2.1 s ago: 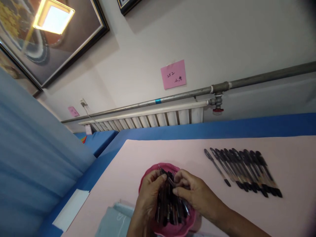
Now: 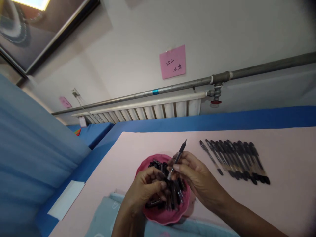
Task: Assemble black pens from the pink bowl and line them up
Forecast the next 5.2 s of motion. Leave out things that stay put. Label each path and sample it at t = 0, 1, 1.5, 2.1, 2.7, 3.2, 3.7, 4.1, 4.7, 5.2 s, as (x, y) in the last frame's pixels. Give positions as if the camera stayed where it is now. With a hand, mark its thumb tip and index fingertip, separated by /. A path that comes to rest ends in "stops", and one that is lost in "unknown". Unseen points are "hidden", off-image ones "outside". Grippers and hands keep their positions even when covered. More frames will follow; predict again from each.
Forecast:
left hand: (166, 184)/(164, 179) (167, 178)/(165, 177) (167, 179)/(165, 177) (168, 178)/(166, 177) (167, 178)/(165, 177) (160, 172)/(161, 173) (154, 169)/(154, 171) (144, 163)/(145, 165) (140, 170)/(143, 169) (144, 174)/(146, 176)
right hand: (174, 164)/(175, 160) (173, 166)/(172, 164) (172, 164)/(174, 164) (171, 165)/(173, 166) (171, 166)/(171, 167) (172, 165)/(174, 168) (172, 166)/(174, 169) (173, 166)/(174, 170) (171, 166)/(172, 169) (171, 167)/(171, 169)

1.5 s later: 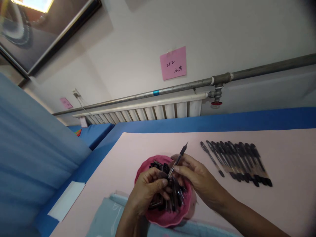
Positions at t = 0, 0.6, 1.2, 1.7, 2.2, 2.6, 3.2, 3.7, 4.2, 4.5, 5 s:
clear pen with black grip: (177, 162) (176, 162) (177, 163) (177, 160) (176, 162) (176, 162) (176, 163) (175, 162) (175, 163) (173, 164) (165, 170)
left hand: (168, 181)/(166, 179) (168, 180)/(166, 179) (168, 179)/(166, 178) (161, 174)/(162, 174) (154, 170)/(155, 173) (145, 165)/(146, 166) (141, 171)/(143, 170) (145, 175)/(147, 178) (146, 176)/(148, 177) (149, 167)/(149, 170) (145, 163)/(143, 162)
right hand: (173, 165)/(174, 166) (172, 166)/(174, 167) (172, 167)/(172, 168) (172, 166)/(175, 170) (173, 167)/(175, 171) (174, 168)/(175, 172) (172, 168)/(173, 170) (171, 169)/(172, 171) (172, 169)/(171, 171) (171, 171)/(169, 173) (173, 176)/(161, 167)

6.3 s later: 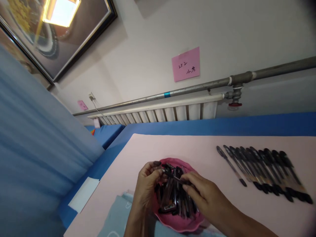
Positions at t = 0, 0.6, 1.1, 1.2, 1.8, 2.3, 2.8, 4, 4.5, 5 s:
clear pen with black grip: (178, 179) (178, 180) (177, 179) (178, 179) (177, 179) (177, 179) (190, 164) (188, 165) (176, 182) (174, 184)
left hand: (164, 169)/(161, 163) (162, 167)/(158, 162) (162, 167)/(158, 162) (162, 166)/(157, 162) (162, 167)/(158, 163) (159, 164)/(157, 160) (160, 164)/(159, 163) (165, 173)/(167, 174) (157, 162)/(156, 163) (160, 165)/(160, 165)
right hand: (184, 183)/(180, 185) (184, 187)/(179, 181) (183, 185)/(178, 185) (183, 186)/(177, 182) (182, 186)/(178, 184) (182, 183)/(179, 186) (188, 167)/(189, 172) (188, 169)/(187, 172) (179, 189)/(179, 193) (179, 193)/(178, 197)

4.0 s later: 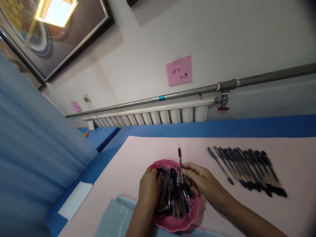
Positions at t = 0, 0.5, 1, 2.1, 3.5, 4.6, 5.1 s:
clear pen with black grip: (181, 165) (170, 182) (168, 184) (226, 165) (222, 165) stops
black pen cap: hidden (149, 162) (153, 165) (217, 152) (214, 153) stops
left hand: (159, 175)/(161, 175) (151, 163)/(150, 164) (154, 166)/(154, 167) (160, 168)/(160, 166) (165, 188)/(164, 187) (160, 175)/(162, 178) (161, 175)/(162, 177)
right hand: (180, 169)/(180, 172) (172, 189)/(172, 193) (172, 193)/(171, 197) (233, 165)/(229, 168) (181, 184)/(177, 189) (188, 183)/(184, 183) (185, 185)/(178, 186)

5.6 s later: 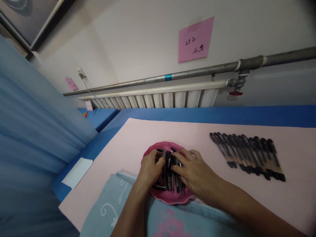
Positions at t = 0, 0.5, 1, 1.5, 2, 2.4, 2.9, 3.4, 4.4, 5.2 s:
clear pen barrel: hidden (163, 160) (164, 155) (173, 159) (174, 161) (174, 160) (174, 161) (169, 166) (182, 153) (183, 152)
black ink refill: hidden hidden (183, 142) (202, 140) (199, 142) (199, 141) (180, 151) (168, 159) (182, 149) (183, 149)
left hand: (163, 156)/(164, 158) (165, 156)/(165, 157) (168, 158)/(168, 158) (174, 162)/(176, 159) (175, 164)/(177, 162) (175, 164)/(177, 161) (175, 162)/(177, 159) (169, 154)/(169, 152) (148, 149)/(149, 149) (162, 162)/(168, 163)
right hand: (179, 171)/(172, 170) (177, 165)/(174, 168) (185, 154)/(181, 154) (195, 141)/(195, 138) (193, 144)/(192, 141) (192, 144)/(191, 144) (187, 147)/(182, 145) (173, 169)/(171, 169) (179, 156)/(183, 159) (180, 154)/(183, 158)

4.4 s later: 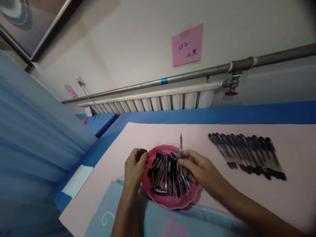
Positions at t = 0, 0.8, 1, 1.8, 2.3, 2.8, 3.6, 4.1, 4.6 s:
clear pen barrel: (181, 157) (181, 155) (182, 155) (181, 156) (180, 157) (190, 148) (190, 149) (192, 148) (190, 150)
black ink refill: (181, 153) (181, 152) (182, 152) (181, 153) (180, 154) (192, 146) stops
left hand: (147, 153)/(148, 153) (162, 166)/(168, 167) (159, 166)/(162, 170) (157, 155)/(158, 155) (159, 155)/(159, 154) (168, 159)/(166, 160) (176, 166)/(173, 164) (171, 156)/(176, 163) (173, 158)/(177, 166)
right hand: (178, 159)/(182, 162) (179, 158)/(182, 161) (179, 158)/(183, 161) (179, 158)/(181, 160) (178, 159)/(179, 161) (185, 150)/(186, 152) (185, 152)/(184, 153) (186, 149)/(186, 154) (184, 152)/(185, 155)

